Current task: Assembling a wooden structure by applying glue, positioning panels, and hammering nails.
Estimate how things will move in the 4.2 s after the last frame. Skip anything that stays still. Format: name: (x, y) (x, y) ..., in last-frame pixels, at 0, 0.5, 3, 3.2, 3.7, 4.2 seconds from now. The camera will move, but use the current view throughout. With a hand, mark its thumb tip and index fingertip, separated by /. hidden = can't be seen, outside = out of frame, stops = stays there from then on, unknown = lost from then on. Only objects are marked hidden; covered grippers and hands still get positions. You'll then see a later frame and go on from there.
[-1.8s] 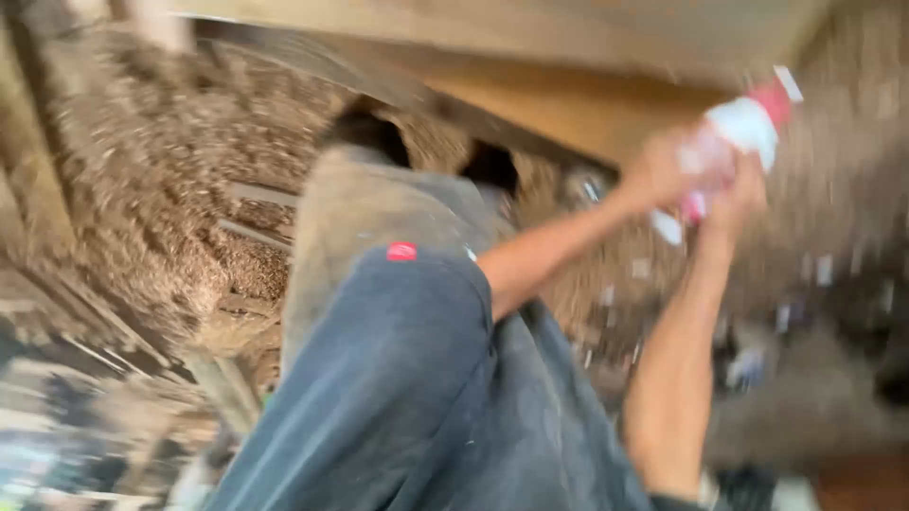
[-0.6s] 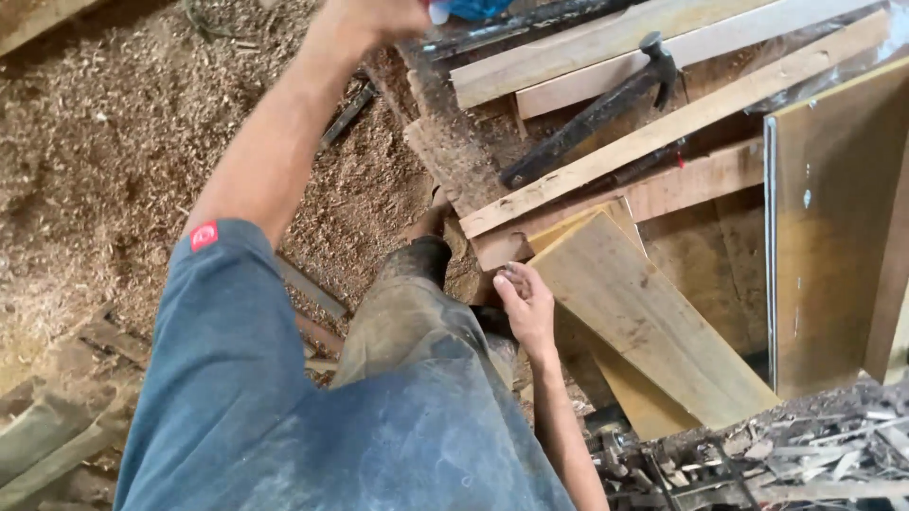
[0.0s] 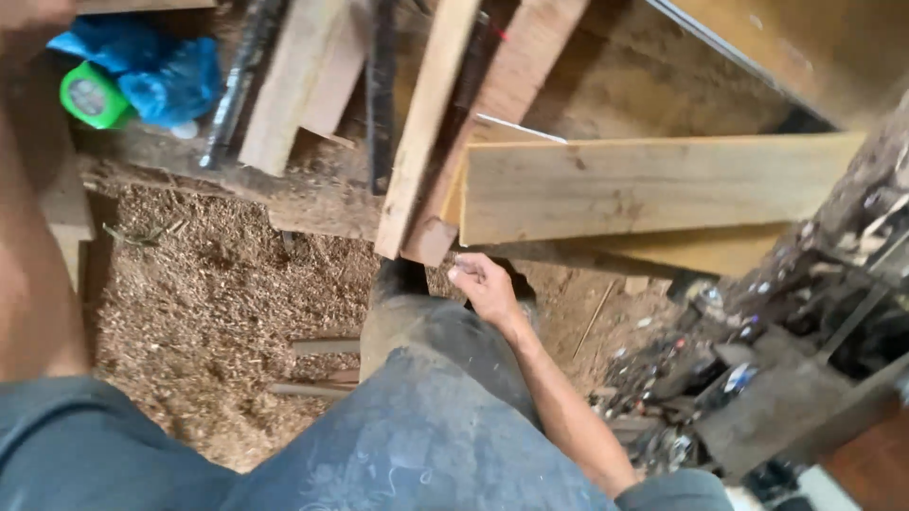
narrow grey and orange plank: (682, 248) (682, 248) (682, 248) (682, 248) (622, 214) (610, 204)
brown plank with reddish grain: (653, 187) (653, 187) (666, 112) (716, 110) (666, 103) (666, 103)
right hand: (451, 275)/(458, 259) (693, 236)/(688, 232) (825, 170)/(814, 174) (812, 182)/(816, 198) (774, 238)/(764, 252) (775, 248)/(755, 261)

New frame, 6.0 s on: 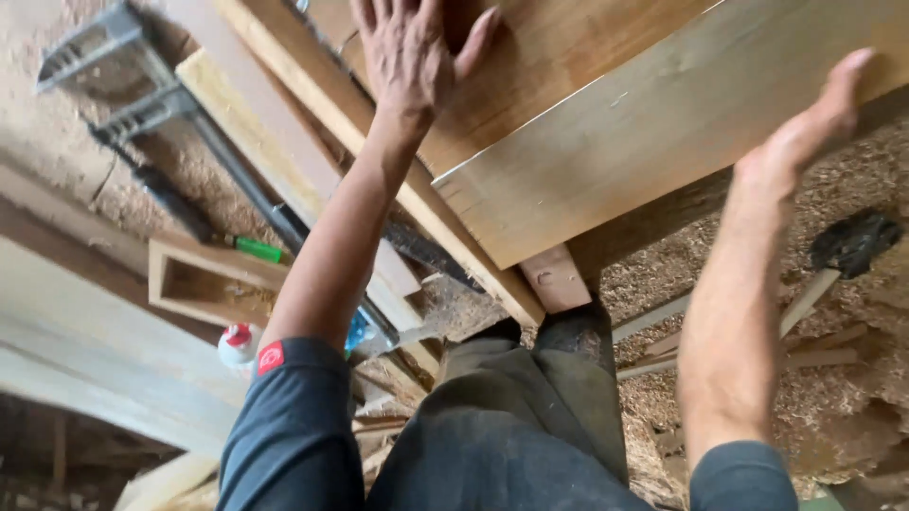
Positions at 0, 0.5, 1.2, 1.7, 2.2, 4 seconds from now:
narrow grey and orange plank: (682, 114) (748, 74) (754, 71) (777, 57) (812, 23) (855, 41)
brown plank with reddish grain: (575, 50) (575, 50) (575, 50) (575, 50) (575, 50) outside
wide wooden panel with white spots: (330, 21) (330, 21) (330, 21) (330, 21) (330, 21) outside
right hand: (862, 56)/(859, 52) (903, 28)/(881, 31) (844, 55)/(811, 70) outside/(873, 32) outside/(897, 49) outside

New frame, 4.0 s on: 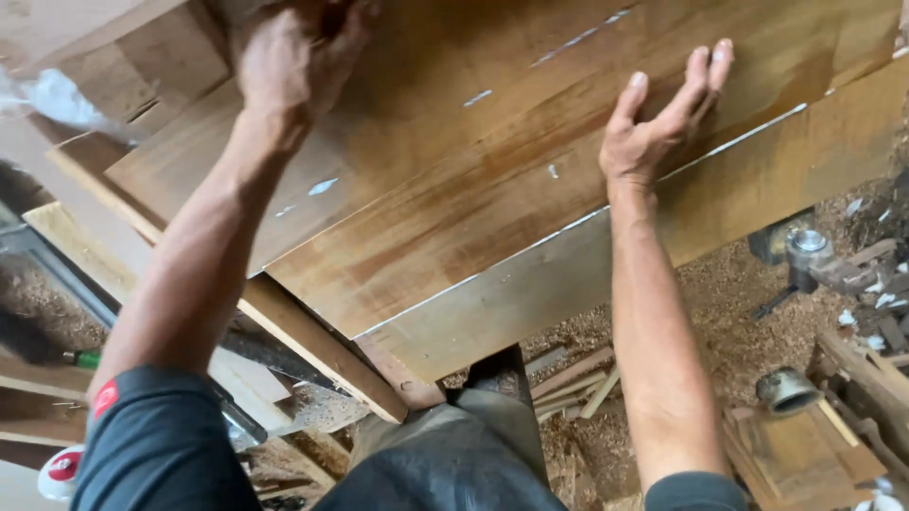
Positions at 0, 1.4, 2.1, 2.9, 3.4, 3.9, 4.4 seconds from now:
narrow grey and orange plank: (682, 220) (682, 220) (682, 220) (682, 220) (606, 275) (589, 266) (582, 266)
brown plank with reddish grain: (568, 185) (551, 177) (544, 179) (553, 139) (539, 146) stops
wide wooden panel with white spots: (454, 78) hidden (597, 191) stops
right hand: (646, 76)/(701, 51) (658, 71)/(702, 51) outside outside (888, 92)/(906, 101) (866, 90)/(894, 62) (848, 109)/(877, 81)

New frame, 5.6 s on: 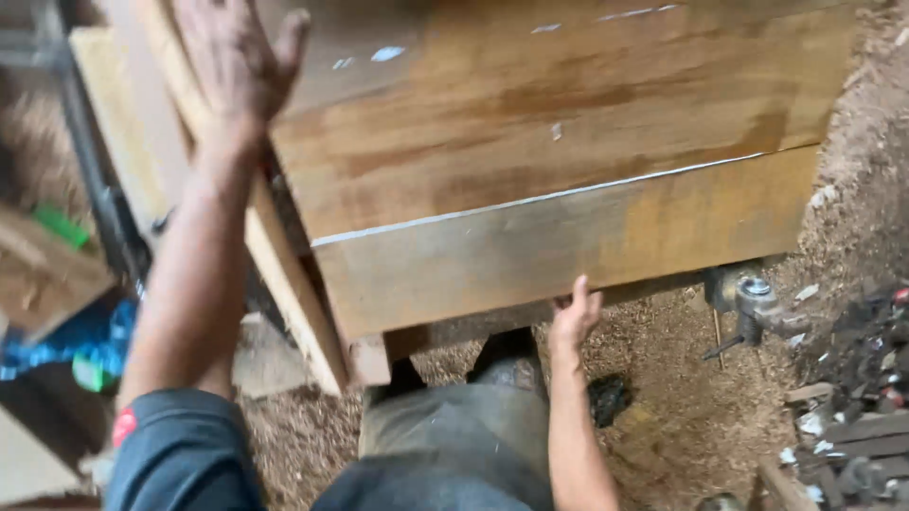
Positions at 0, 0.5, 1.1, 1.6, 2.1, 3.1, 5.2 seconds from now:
narrow grey and orange plank: (575, 241) (595, 235) (572, 241) stops
long pale wooden batten: (256, 213) (256, 213) (256, 213) (268, 218) (270, 228) (626, 299) (635, 295)
metal screw clamp with handle: (753, 302) (753, 302) (753, 302) (758, 312) (740, 304) (785, 329) (751, 313)
left hand: (301, 53)/(245, 22) outside (322, 104)/(255, 46) (316, 291)/(260, 274) (278, 401)/(247, 382) (509, 339)/(536, 320) (545, 323)/(565, 301)
right hand: (587, 278)/(598, 287) (608, 254)/(599, 266) (659, 307)/(663, 304) (727, 337)/(717, 333) (692, 332)/(692, 333) (697, 348)/(682, 344) (699, 318)/(700, 311)

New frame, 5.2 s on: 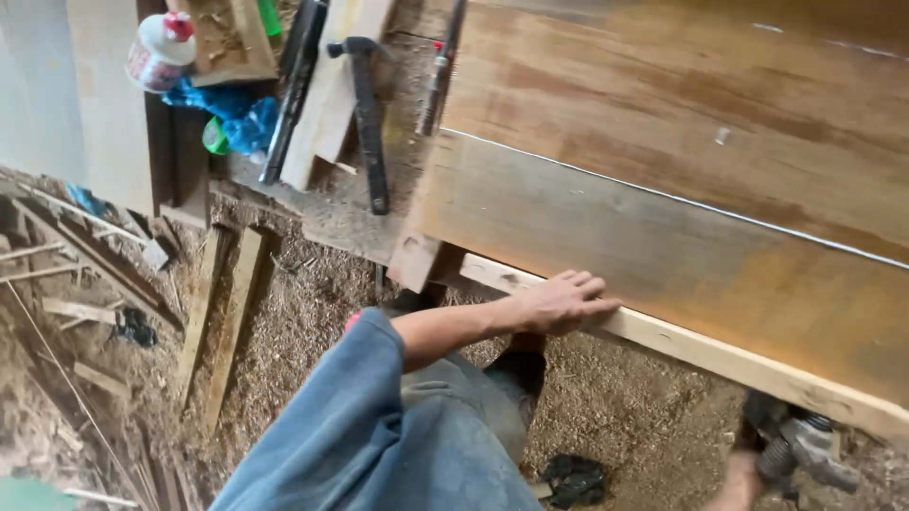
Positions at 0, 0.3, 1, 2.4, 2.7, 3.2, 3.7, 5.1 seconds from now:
long pale wooden batten: (689, 348) (670, 339) stops
green tape measure: (216, 136) (216, 136) (202, 179) (389, 415) (428, 344) (473, 233) (463, 303) (279, 114)
metal screw clamp with handle: (802, 447) (783, 437) stops
left hand: (583, 318)/(617, 304) (452, 233)/(466, 214) (227, 187)/(204, 171) (319, 88)/(305, 110) (345, 121)/(342, 109) (258, 257)/(247, 241) (279, 241)/(276, 222) (300, 113)/(270, 77)
right hand: (730, 442)/(735, 435) (585, 441)/(602, 427) (427, 322)/(437, 319) (373, 404)/(399, 365) (429, 323)/(436, 316) (469, 212)/(479, 219) (449, 286)/(463, 291) (443, 302)/(452, 297)

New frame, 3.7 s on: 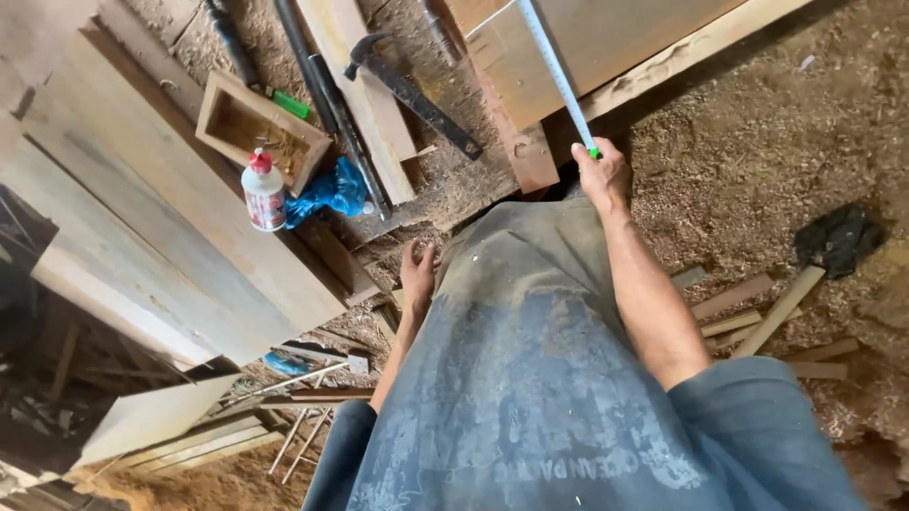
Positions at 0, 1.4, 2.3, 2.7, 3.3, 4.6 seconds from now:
long pale wooden batten: (703, 45) (703, 45) outside outside outside outside
green tape measure: (595, 153) (353, 163) (360, 169) stops
left hand: (431, 241)/(416, 236) (365, 141)/(330, 132) (634, 101)/(639, 65) (640, 97)/(662, 50) (649, 85)/(679, 34) (659, 91)/(683, 38)
right hand: (575, 143)/(587, 141) (580, 165)/(582, 159) outside outside outside outside

